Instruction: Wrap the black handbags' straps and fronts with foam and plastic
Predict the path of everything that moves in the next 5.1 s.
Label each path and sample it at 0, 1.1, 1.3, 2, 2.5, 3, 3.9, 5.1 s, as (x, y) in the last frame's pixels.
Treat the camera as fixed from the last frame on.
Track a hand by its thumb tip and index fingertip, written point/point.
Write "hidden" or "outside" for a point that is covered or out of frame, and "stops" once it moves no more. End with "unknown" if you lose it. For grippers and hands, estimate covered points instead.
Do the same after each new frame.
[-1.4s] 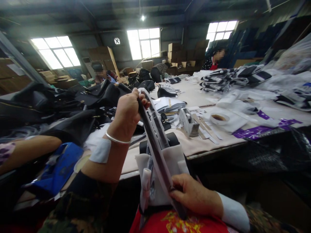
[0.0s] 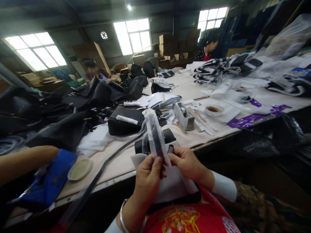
black strap in plastic sleeve: (156, 137) (170, 143) (168, 141) (166, 142) (162, 144) (168, 140) (174, 142) (167, 160)
left hand: (162, 157)/(165, 164) (168, 163)/(171, 171) (169, 165)/(173, 171) (168, 162)/(168, 170) (172, 170)/(174, 167) (175, 174)/(181, 175) (174, 173)/(181, 175) (173, 173)/(175, 177)
right hand: (166, 155)/(170, 163) (168, 161)/(172, 170) (167, 160)/(172, 165) (171, 169)/(169, 172) (171, 171)/(170, 175) (171, 163)/(174, 172) (172, 167)/(175, 175) (175, 176)/(175, 182)

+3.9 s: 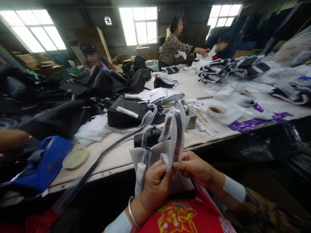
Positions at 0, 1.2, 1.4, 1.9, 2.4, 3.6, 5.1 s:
black strap in plastic sleeve: (176, 139) (167, 156) (166, 154) (170, 161) (170, 162) (165, 160) (162, 155)
left hand: (174, 170)/(180, 173) (173, 170)/(174, 174) (173, 168)/(173, 171) (175, 183)/(177, 179) (174, 181)/(178, 184) (168, 168)/(171, 177) (166, 163)/(167, 169)
right hand: (173, 164)/(175, 172) (175, 173)/(174, 179) (175, 175)/(174, 179) (171, 177)/(172, 182) (176, 167)/(176, 180) (172, 177)/(176, 180) (185, 195)/(188, 198)

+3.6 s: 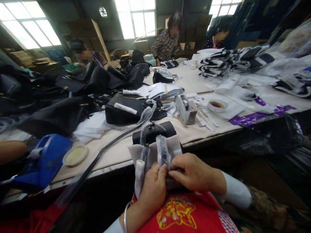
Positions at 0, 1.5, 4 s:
black strap in plastic sleeve: (163, 155) (161, 151) (164, 136)
left hand: (167, 163)/(170, 172) (164, 158)/(166, 164) (164, 120)/(162, 119)
right hand: (170, 172)/(175, 175) (184, 188)/(186, 191) (196, 110)/(198, 109)

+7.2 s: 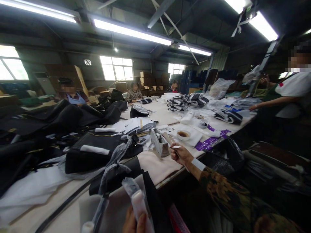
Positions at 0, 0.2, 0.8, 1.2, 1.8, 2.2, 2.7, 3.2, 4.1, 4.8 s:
white paper strip: (175, 149) (179, 154) (156, 208) (149, 215) (142, 210) (143, 210) (126, 226) (124, 228) (151, 223) (151, 226)
right hand: (170, 147)/(172, 147) (170, 148)/(169, 149) (152, 206)/(152, 210) (153, 213)/(152, 225) (138, 218)/(144, 226) (141, 222)/(146, 223) (134, 225)/(140, 228) (133, 226)/(143, 230) (135, 219)/(124, 226) (150, 213)/(144, 198)

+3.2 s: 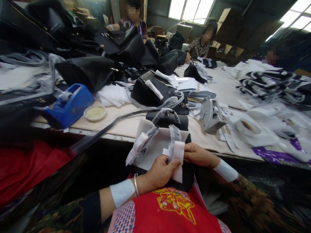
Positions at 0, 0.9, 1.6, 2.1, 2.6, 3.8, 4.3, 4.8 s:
white paper strip: (167, 152) (189, 165) (188, 167) (185, 159) (174, 157) hidden hidden (176, 159)
left hand: (182, 160)/(178, 165) (181, 157)/(180, 162) (179, 156)/(178, 161) (182, 157)/(179, 157) stops
right hand: (176, 157)/(178, 163) (181, 154)/(171, 152) (190, 159)/(187, 147) (190, 169)/(183, 161) unknown

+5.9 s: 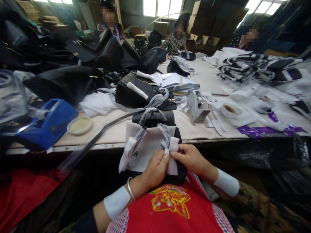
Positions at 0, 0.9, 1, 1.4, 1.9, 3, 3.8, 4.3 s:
left hand: (167, 154)/(172, 158) (164, 153)/(169, 158) (164, 153)/(169, 158) (164, 153)/(168, 161) (163, 153)/(166, 162) (165, 152)/(168, 157) (165, 153)/(169, 163) (164, 153)/(168, 161)
right hand: (170, 154)/(171, 156) (167, 157)/(170, 158) (168, 157)/(170, 158) (165, 154)/(164, 151) (169, 156)/(163, 148) (169, 154)/(170, 137) (166, 153)/(171, 157) (167, 154)/(169, 157)

